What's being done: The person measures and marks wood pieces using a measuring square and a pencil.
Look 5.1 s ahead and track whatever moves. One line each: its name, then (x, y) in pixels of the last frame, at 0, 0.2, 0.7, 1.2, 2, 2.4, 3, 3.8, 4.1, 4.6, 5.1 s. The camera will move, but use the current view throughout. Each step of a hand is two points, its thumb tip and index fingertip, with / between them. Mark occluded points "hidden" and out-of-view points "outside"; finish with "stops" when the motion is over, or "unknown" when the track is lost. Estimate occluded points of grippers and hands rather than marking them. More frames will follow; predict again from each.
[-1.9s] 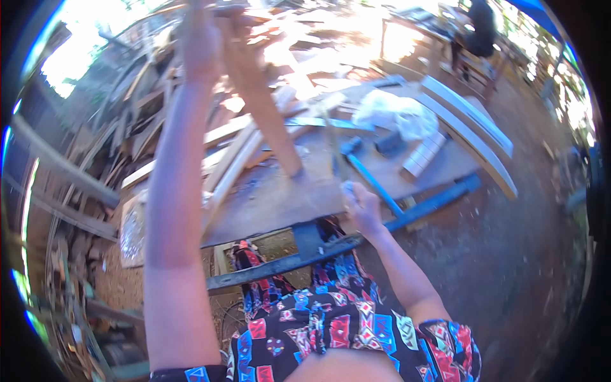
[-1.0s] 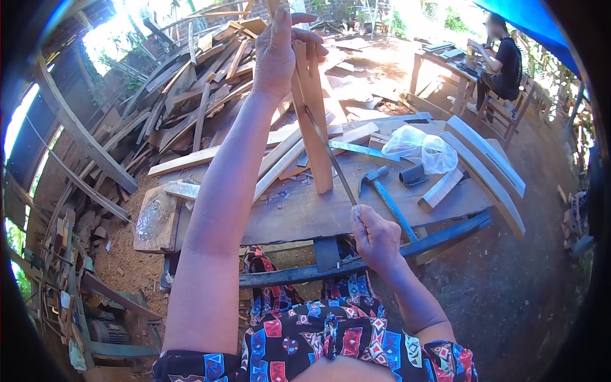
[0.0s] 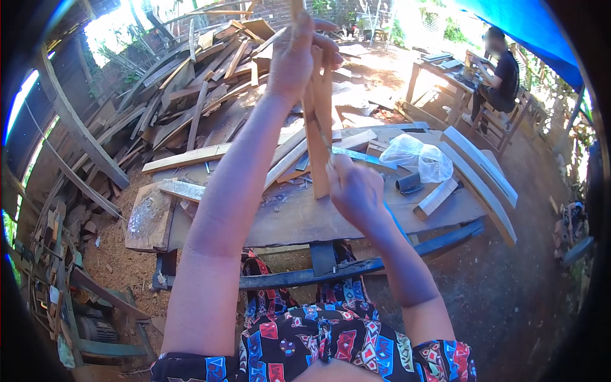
slotted wooden piece: (317, 97) (321, 96) (323, 99) (316, 104) (287, 101) (314, 104) (316, 98) (321, 106) (318, 110) (322, 110) (323, 110)
long metal file: (321, 130) (323, 127) (327, 127) (322, 126) (315, 152) (324, 132) (329, 140) (331, 132) (330, 139) (328, 128) (325, 119)
left hand: (304, 15)/(332, 31) (311, 14)/(336, 30) (324, 16)/(346, 35) (315, 16)/(336, 35) (264, 21)/(297, 32) (310, 16)/(334, 36) (313, 14)/(334, 34) (329, 14)/(342, 32) (326, 13)/(338, 33) (332, 17)/(342, 35) (331, 16)/(343, 37)
right hand: (333, 168)/(341, 173) (331, 162)/(339, 167) (333, 156)/(342, 162) (332, 156)/(338, 159) (339, 207)/(346, 208) (337, 176)/(345, 180) (344, 185)/(351, 188) (344, 174)/(352, 179) (347, 191)/(355, 197) (345, 177)/(352, 185) (337, 153)/(343, 161)

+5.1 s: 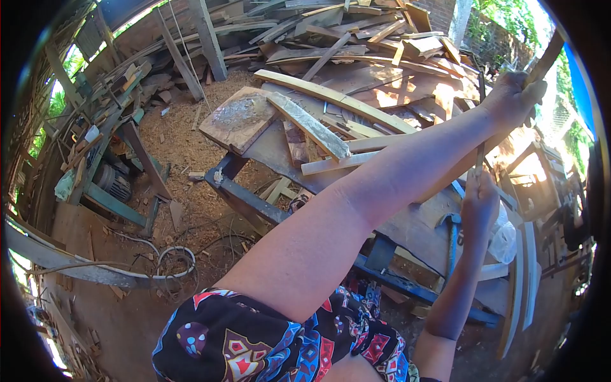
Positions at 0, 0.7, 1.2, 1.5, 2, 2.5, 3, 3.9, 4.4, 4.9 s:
slotted wooden piece: (492, 143) (483, 130) (492, 136) (499, 147) (490, 138) (488, 140) (486, 138) (497, 153) (494, 146) (493, 139)
long metal file: (480, 148) (467, 168) (474, 165) (479, 164) (474, 168) (471, 183) (470, 174) (481, 168) (477, 172) (472, 181)
left hand: (542, 83)/(536, 102) (519, 70)/(519, 85) (520, 77)/(525, 88) (530, 100)/(531, 103) (526, 77)/(528, 93) (526, 76)/(529, 90) (524, 71)/(528, 83) (528, 76)/(535, 85) (523, 72)/(534, 81) (521, 67)/(532, 73)
right hand: (472, 182)/(470, 191) (457, 216)/(453, 221) (462, 206)/(458, 214) (472, 189)/(467, 198) (463, 213)/(457, 223) (458, 226)/(452, 236) (456, 218)/(451, 227) (472, 186)/(464, 196) (466, 200)/(460, 212) (458, 222)/(452, 230)

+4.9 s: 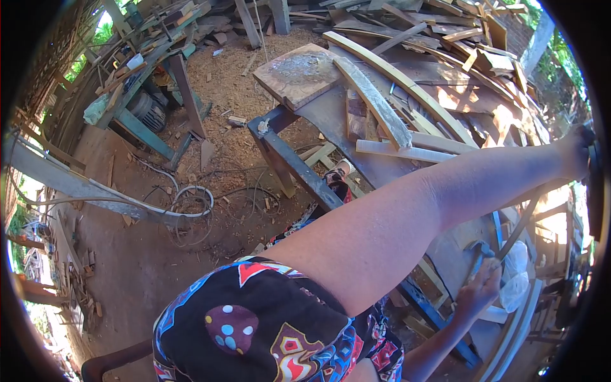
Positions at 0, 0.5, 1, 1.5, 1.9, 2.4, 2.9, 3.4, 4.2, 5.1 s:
slotted wooden piece: (546, 187) (547, 180) (545, 185) (549, 192) (550, 181) (552, 203) (551, 195) (551, 196) (552, 208) (549, 195)
long metal file: (521, 223) (520, 221) (525, 212) (530, 210) (532, 199) (532, 213) (529, 218) (528, 220) (534, 217) (527, 221)
right hand: (494, 259)/(485, 264) (492, 257)/(483, 260) (498, 248)/(488, 255) (509, 237)/(500, 245) (508, 232)/(500, 241) (517, 232)/(511, 239) (505, 250)/(496, 258) (500, 254)/(491, 262) (523, 224)/(514, 231) (500, 255)/(490, 263)

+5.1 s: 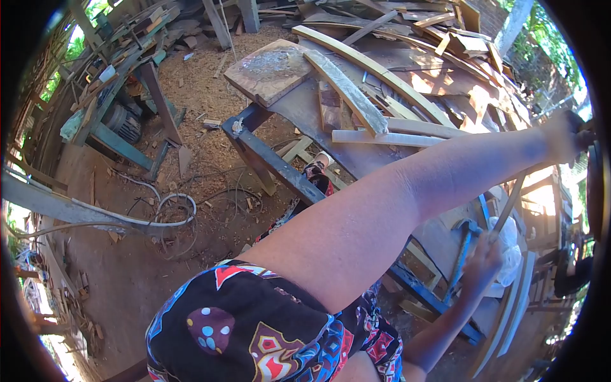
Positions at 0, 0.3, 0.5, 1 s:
left hand: (583, 140)/(578, 149) (583, 151)/(580, 158) (586, 138)/(579, 148) (583, 124)/(577, 136)
right hand: (489, 231)/(480, 240) (496, 220)/(487, 229) (489, 233)/(480, 241) (479, 237)/(471, 244)

